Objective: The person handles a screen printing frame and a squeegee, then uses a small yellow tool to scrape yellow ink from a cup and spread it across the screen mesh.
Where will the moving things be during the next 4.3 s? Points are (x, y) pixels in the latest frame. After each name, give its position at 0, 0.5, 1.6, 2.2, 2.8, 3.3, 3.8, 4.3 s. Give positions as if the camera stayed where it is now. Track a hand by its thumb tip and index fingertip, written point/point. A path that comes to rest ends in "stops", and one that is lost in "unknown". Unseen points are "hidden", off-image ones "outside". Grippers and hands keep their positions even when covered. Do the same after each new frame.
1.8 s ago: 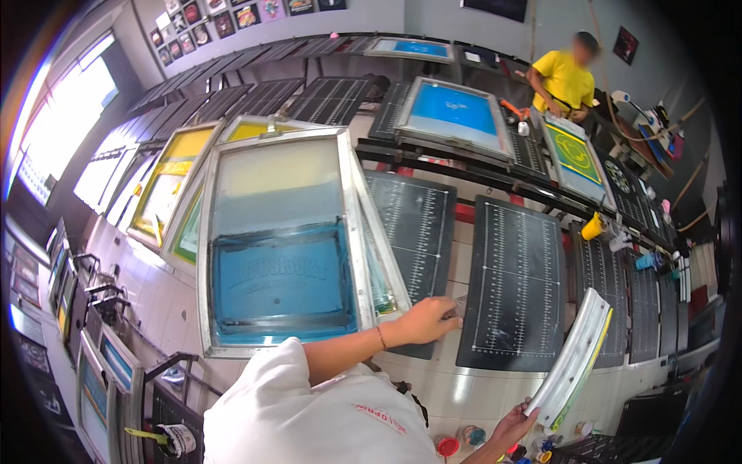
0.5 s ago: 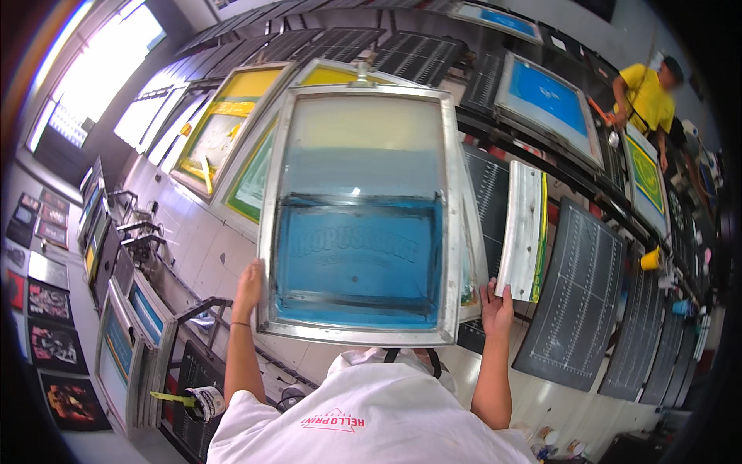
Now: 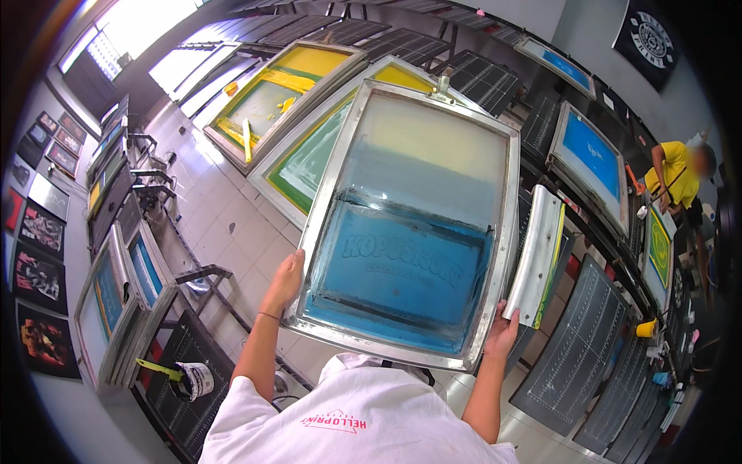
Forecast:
aluminium screen frame with blue mesh: (412, 223) (424, 225) (433, 226) (435, 223) (406, 171) (362, 136) (375, 140) (377, 150)
aluminium squeegee with yellow-green blade: (538, 258) (555, 235) (557, 232) (551, 235) (558, 210) (499, 213) (507, 216) (487, 215)
left hand: (299, 252)/(304, 258) (312, 264)/(322, 279) (326, 273)/(332, 286) (326, 274)/(331, 279) (294, 184)/(301, 202) (285, 124)/(289, 140) (286, 132)/(292, 145) (284, 134)/(291, 148)
right hand: (518, 310)/(510, 300) (546, 293)/(536, 284) (548, 284)/(536, 274) (534, 285)/(524, 275) (534, 261)/(515, 252) (464, 252)/(451, 237) (461, 260)/(451, 247) (448, 250)/(440, 239)

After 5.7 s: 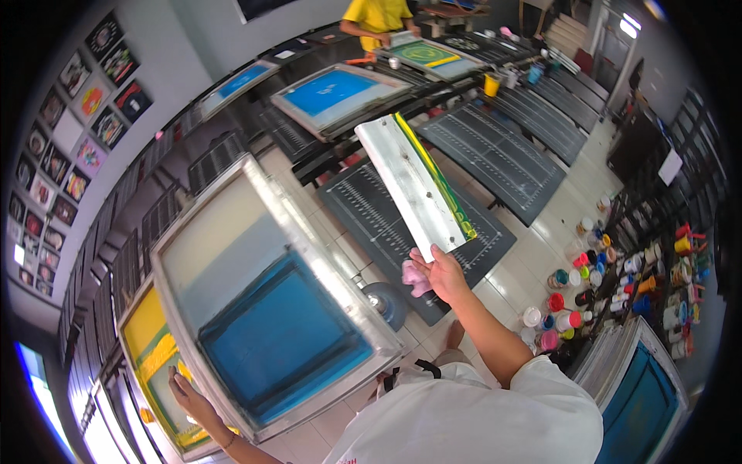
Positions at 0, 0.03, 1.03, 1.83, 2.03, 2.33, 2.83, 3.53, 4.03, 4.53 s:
aluminium squeegee with yellow-green blade: (414, 186) (425, 182) (615, 164) (624, 119) (629, 116) (639, 117) (673, 132) hidden hidden hidden
left hand: (179, 376)/(176, 368) (181, 370)/(177, 361) (580, 166)/(579, 165) (612, 113)/(612, 116) (623, 107)/(624, 111) (637, 110)/(638, 115) (670, 118)/(672, 123) (707, 150)/(707, 154) (697, 142)/(697, 150) (668, 100)/(666, 101)
right hand: (434, 247)/(420, 245) (444, 245)/(429, 242) (626, 188)/(621, 186) (634, 131)/(629, 130) (638, 124)/(634, 124) (645, 123)/(642, 124) (661, 132)/(659, 137) (651, 142)/(651, 147) (637, 139)/(636, 145) (630, 153)/(627, 159)

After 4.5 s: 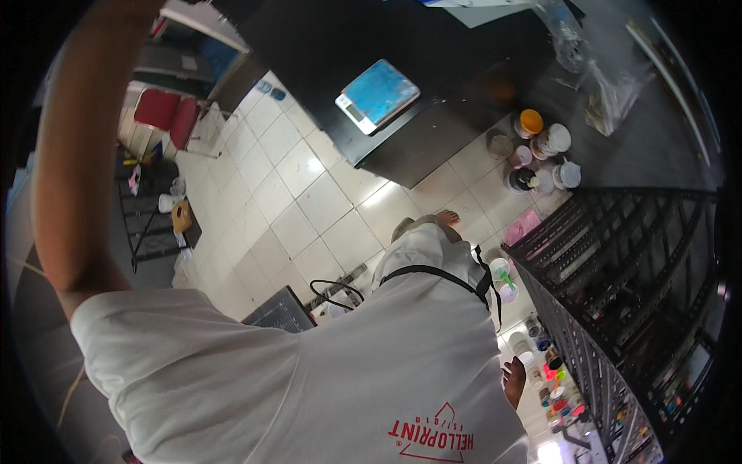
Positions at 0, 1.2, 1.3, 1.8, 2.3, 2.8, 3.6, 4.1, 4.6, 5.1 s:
right hand: (513, 361)/(513, 356) (530, 318)/(530, 313) (531, 319)/(531, 314) (529, 323)/(529, 318) (520, 324)/(520, 318) (497, 338)/(498, 331) (496, 403)/(502, 397) outside outside outside

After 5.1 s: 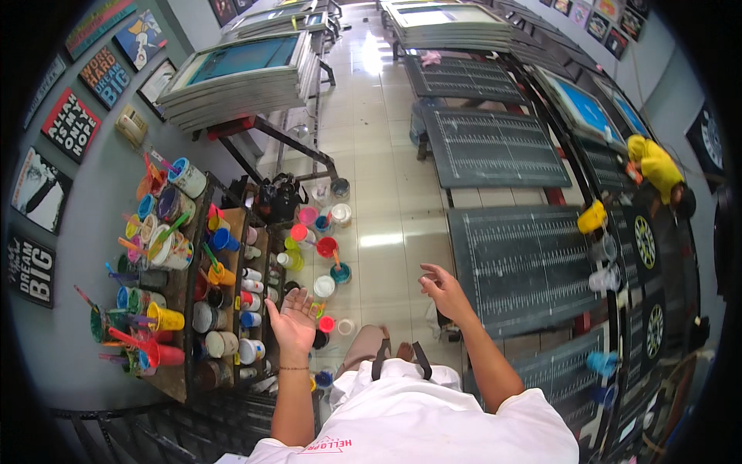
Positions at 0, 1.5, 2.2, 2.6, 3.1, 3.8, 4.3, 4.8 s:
aluminium screen frame with blue mesh: (446, 19) (446, 19) (446, 19) (446, 19) (446, 19) (446, 19) (446, 19) (452, 38)
pink rag: (430, 57) (408, 40) outside outside outside outside (443, 23) hidden
left hand: (265, 298)/(294, 290) (352, 26)/(366, 26) (317, 32)/(335, 28) (316, 24)/(330, 26) (323, 13)/(333, 19) (345, 14)/(351, 19) (394, 27)/(398, 36) (395, 30)/(399, 34)
right hand: (424, 280)/(424, 268) (427, 78)/(436, 68) (339, 31)/(339, 31) (336, 21)/(337, 21) (342, 13)/(343, 13) (360, 2)/(361, 5) (464, 29)/(461, 39) (459, 65)/(454, 73)

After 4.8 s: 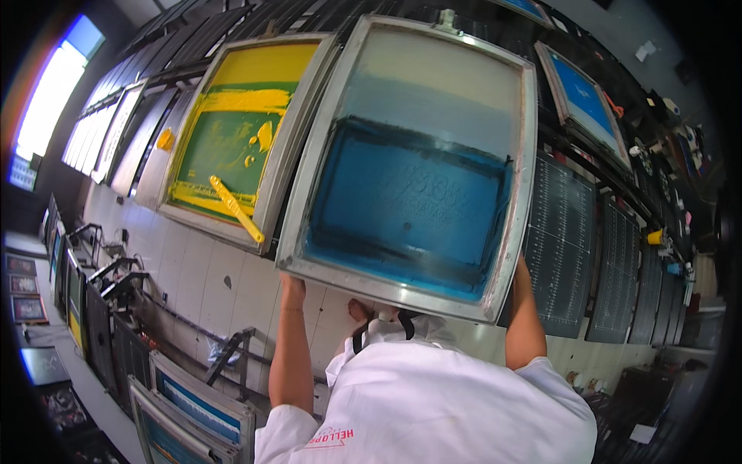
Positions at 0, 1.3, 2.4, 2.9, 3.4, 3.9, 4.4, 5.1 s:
aluminium screen frame with blue mesh: (420, 162) (409, 122) stops
pink rag: hidden (329, 216) (133, 190) (151, 167) stops
yellow ink cup: (166, 139) (166, 139) (166, 139) (166, 139) (166, 139) (172, 143) (176, 142) (148, 135)
yellow ink spatula: (236, 209) (236, 209) (236, 209) (236, 209) (236, 209) (260, 215) (237, 209) (258, 147)
left hand: (286, 252)/(292, 242) (169, 305)/(177, 266) (105, 219)/(129, 200) (145, 166)/(147, 166) (152, 163)/(151, 156) (185, 164)/(180, 154) (192, 156)/(191, 152) (168, 145)/(169, 142)
right hand: (507, 218)/(494, 226) (324, 173)/(313, 179) (119, 177)/(127, 183) (125, 159)/(130, 144) (119, 245)/(124, 216) (280, 247)/(298, 241) (252, 243)/(264, 246) (255, 198)/(259, 206)

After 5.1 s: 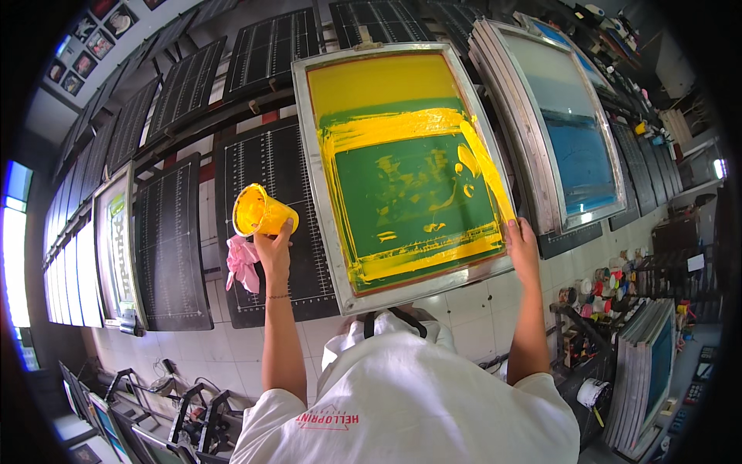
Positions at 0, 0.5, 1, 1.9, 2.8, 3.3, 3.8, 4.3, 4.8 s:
yellow ink cup: (263, 213) (286, 216) (287, 215) (287, 201) (383, 118) (387, 117) (397, 127) (383, 121) (364, 115)
yellow ink spatula: (488, 172) (479, 150) (467, 152) (412, 153) (428, 116) (431, 116) (442, 100) (412, 110) (420, 110)
left hand: (289, 219)/(280, 216) (314, 229)/(303, 220) (316, 231)/(308, 222) (319, 221)/(310, 210) (388, 143)/(367, 134) (394, 145)/(373, 134) (397, 157)/(379, 138) (388, 143)/(373, 135) (364, 125)/(358, 122)
right hand: (512, 220)/(507, 227) (493, 188)/(497, 192) (472, 191)/(479, 196) (420, 196)/(425, 205) (482, 153)/(481, 169) (498, 154)/(510, 164) (489, 90)/(500, 93) (464, 108)/(471, 100) (512, 145)/(501, 115)

